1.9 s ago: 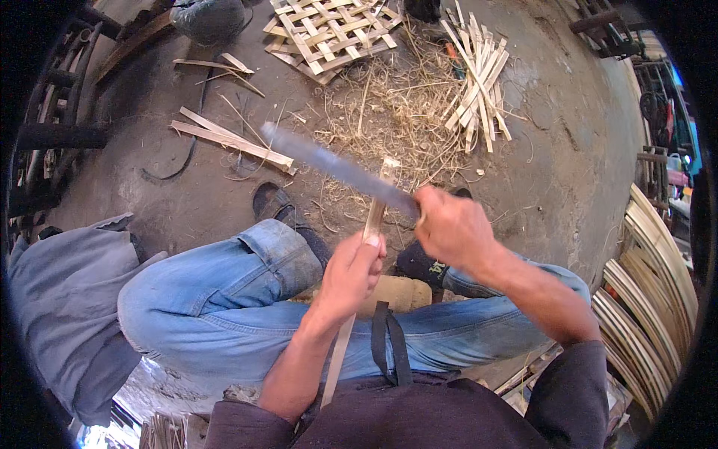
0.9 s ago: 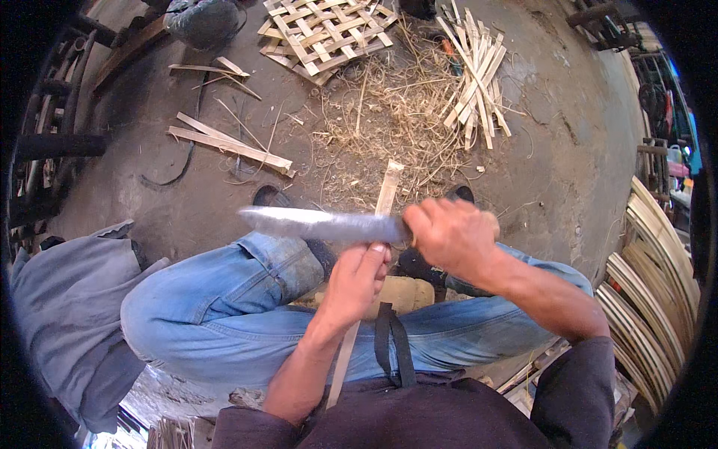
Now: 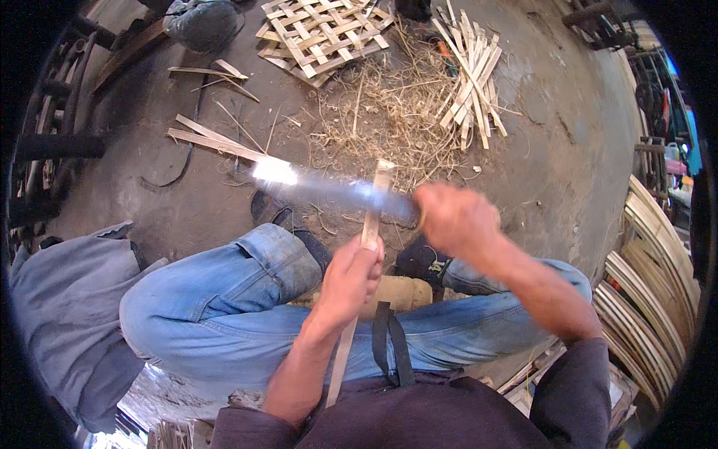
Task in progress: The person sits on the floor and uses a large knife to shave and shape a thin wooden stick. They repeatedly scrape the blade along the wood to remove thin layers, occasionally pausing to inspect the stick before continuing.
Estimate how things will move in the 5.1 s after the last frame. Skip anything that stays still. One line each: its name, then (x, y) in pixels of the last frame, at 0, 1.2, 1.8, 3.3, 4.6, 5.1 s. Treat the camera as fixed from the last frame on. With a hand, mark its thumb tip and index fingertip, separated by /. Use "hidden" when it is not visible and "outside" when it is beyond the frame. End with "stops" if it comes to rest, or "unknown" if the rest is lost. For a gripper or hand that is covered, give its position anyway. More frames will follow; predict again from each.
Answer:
large knife with wooden handle: (365, 194) (374, 206) (362, 210) (495, 45) (459, 169) (445, 129)
thin flat wooden stick: (358, 283) (354, 286) (357, 284) (389, 212) (369, 224) (371, 255)
left hand: (370, 243)/(376, 257) (375, 248)/(376, 265) (376, 250)/(374, 265) (334, 323)/(346, 332) (332, 299)/(352, 293) (342, 351)/(358, 341)
right hand: (421, 220)/(421, 211) (433, 206)/(432, 201) (430, 216)/(430, 210) (456, 65)/(470, 73) (459, 184)/(461, 180) (398, 174)/(411, 161)

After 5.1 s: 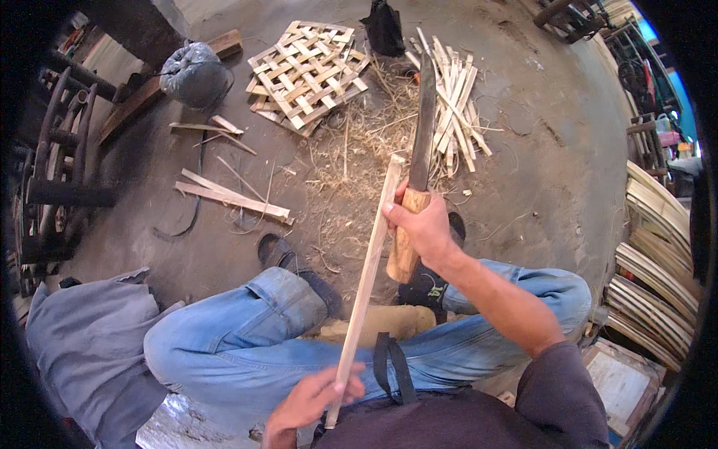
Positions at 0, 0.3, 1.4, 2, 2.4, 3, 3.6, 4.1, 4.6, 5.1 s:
large knife with wooden handle: (421, 163) (360, 231) (362, 229) (367, 280) (381, 235) (434, 175) (382, 264) (398, 231) (408, 230) (441, 201)
thin flat wooden stick: (365, 286) (336, 302) (340, 322) (350, 323) (348, 320) (352, 331) (364, 332) (372, 330) (378, 334) (376, 338)
left hand: (345, 373)/(362, 364) (340, 309)/(355, 298) (350, 282)/(359, 301) (360, 287)/(368, 306) (363, 284)/(369, 302) (372, 286)/(377, 301) (382, 287)/(390, 301) (390, 281)/(395, 294) (397, 276)/(404, 286) (397, 291)/(401, 297)
right hand: (382, 211)/(393, 197) (355, 260)/(366, 239) (414, 244)/(417, 237) (421, 264)/(424, 258) (434, 254)/(434, 245) (453, 200)/(454, 197) (437, 259)/(436, 255) (439, 234)/(440, 228) (443, 251)/(445, 244) (471, 228)/(472, 221)

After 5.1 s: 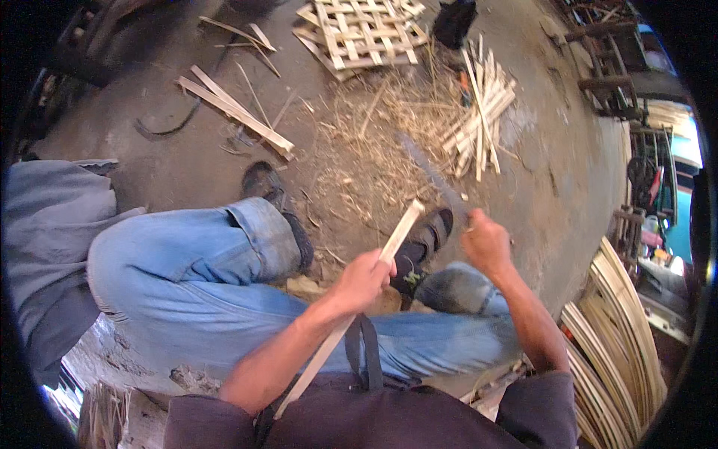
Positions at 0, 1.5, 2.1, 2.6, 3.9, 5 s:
large knife with wooden handle: (449, 193) (468, 174) (393, 206) hidden (388, 189) (408, 175)
thin flat wooden stick: (352, 308) (359, 295) (357, 292) (352, 308) (343, 287) (351, 285)
left hand: (389, 264)/(389, 272) (390, 262)/(396, 268) (399, 232)/(401, 251) (387, 255)/(389, 278) (373, 240)/(382, 257) (381, 250)/(389, 266)
right hand: (468, 229)/(472, 223) (424, 206)/(432, 197) (437, 241)/(443, 226) (508, 204)/(506, 201) (440, 213)/(447, 208) (451, 220)/(455, 207)

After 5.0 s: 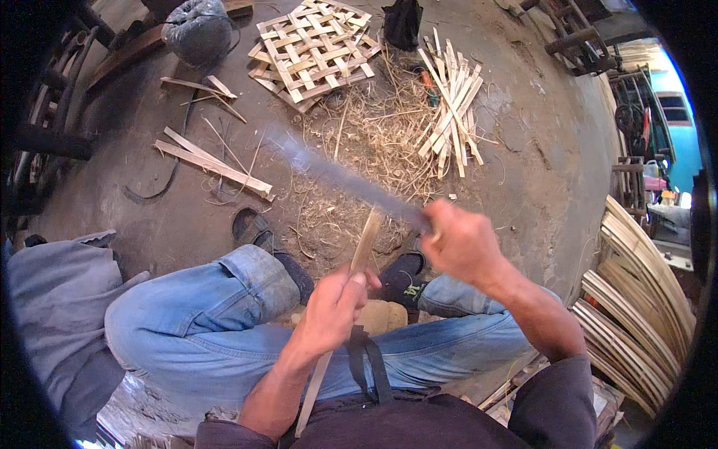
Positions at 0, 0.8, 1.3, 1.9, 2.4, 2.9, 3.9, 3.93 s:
large knife with wooden handle: (376, 196) (517, 151) (434, 146) (352, 235) (378, 241) (492, 199) (361, 253) (383, 207)
thin flat wooden stick: (339, 314) (315, 322) (349, 320) (338, 322) (348, 323) (334, 330) (333, 318) (333, 321)
left hand: (360, 276)/(373, 289) (333, 287)/(346, 302) (375, 264)/(394, 271) (366, 260)/(381, 265) (385, 268)/(392, 269) (350, 302)/(366, 305) (343, 289)/(352, 309) (345, 290)/(354, 309)
right hand: (428, 231)/(429, 217) (519, 170)/(521, 160) (395, 210)/(406, 196) (421, 253)/(420, 238) (440, 226)/(439, 217) (477, 226)/(486, 216) (419, 256)/(422, 254) (432, 239)/(434, 237)

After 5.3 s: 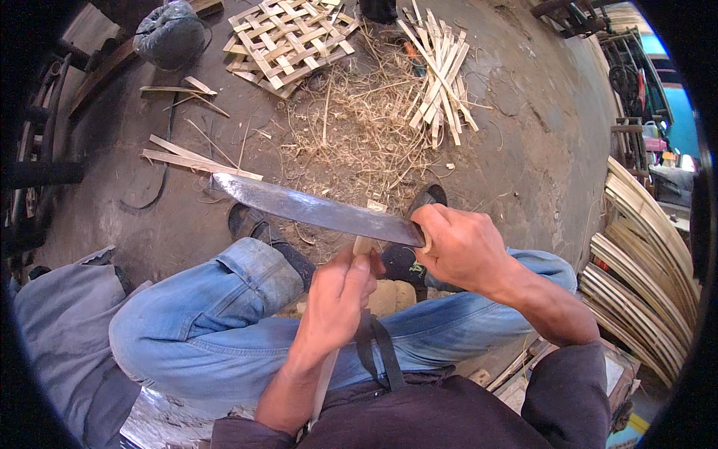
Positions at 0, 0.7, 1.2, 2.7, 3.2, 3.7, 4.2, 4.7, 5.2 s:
large knife with wooden handle: (342, 218) (479, 201) (332, 227) (352, 203) (404, 133) (356, 223) (368, 253) (358, 266) (424, 125)
thin flat wooden stick: (343, 315) (332, 315) (336, 313) (327, 296) (334, 293) (338, 295) (335, 296) (345, 296) (341, 297)
left hand: (363, 255)/(376, 272) (350, 259)/(364, 276) (353, 260)/(363, 272) (332, 292)/(342, 303) (337, 296)/(344, 311) (336, 300)/(349, 322) (337, 300)/(345, 324) (338, 299)/(343, 326) (344, 295)/(354, 312)
right hand: (422, 242)/(422, 224) (470, 208)/(477, 192) (413, 239)/(413, 224) (408, 228)/(413, 221) (434, 210)/(436, 203) (432, 216)/(430, 213) (438, 223)/(430, 215) (427, 229)/(428, 225) (441, 195)/(445, 185)

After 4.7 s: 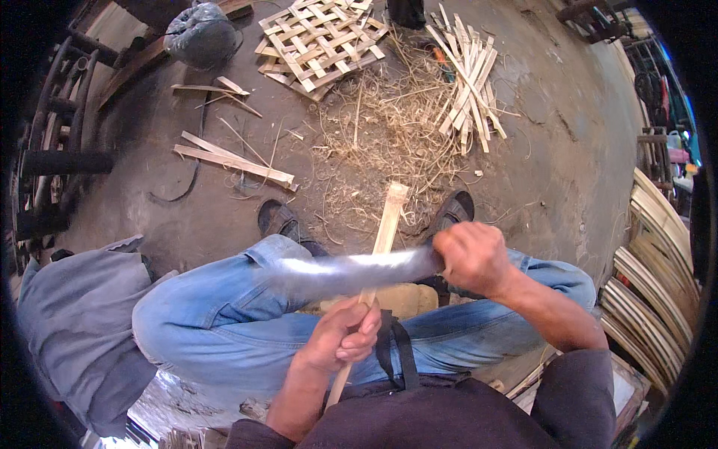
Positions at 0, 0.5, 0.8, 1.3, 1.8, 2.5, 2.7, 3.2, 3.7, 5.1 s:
large knife with wooden handle: (381, 268) (451, 132) (350, 307) (386, 216) (393, 193) (376, 229) (375, 228) (550, 139) (432, 144) (473, 209)
thin flat wooden stick: (367, 296) (363, 298) (361, 282) (354, 286) (358, 288) (363, 308) (363, 309) (362, 330) (371, 304) (354, 288)
left hand: (360, 299)/(363, 325) (366, 296)/(375, 313) (363, 302)/(374, 294) (356, 293)/(369, 307) (363, 295)/(370, 306) (379, 265)/(390, 281) (379, 268)/(389, 283) (385, 294)/(392, 308) (366, 315)/(377, 314) (352, 307)/(360, 313)
right hand: (451, 236)/(452, 232) (466, 202)/(470, 193) (407, 318)/(408, 301) (444, 243)/(445, 230) (448, 214)/(451, 207) (441, 255)/(444, 234) (446, 247)/(446, 234) (535, 160)/(539, 155) (416, 208)/(429, 191) (470, 223)/(474, 220)

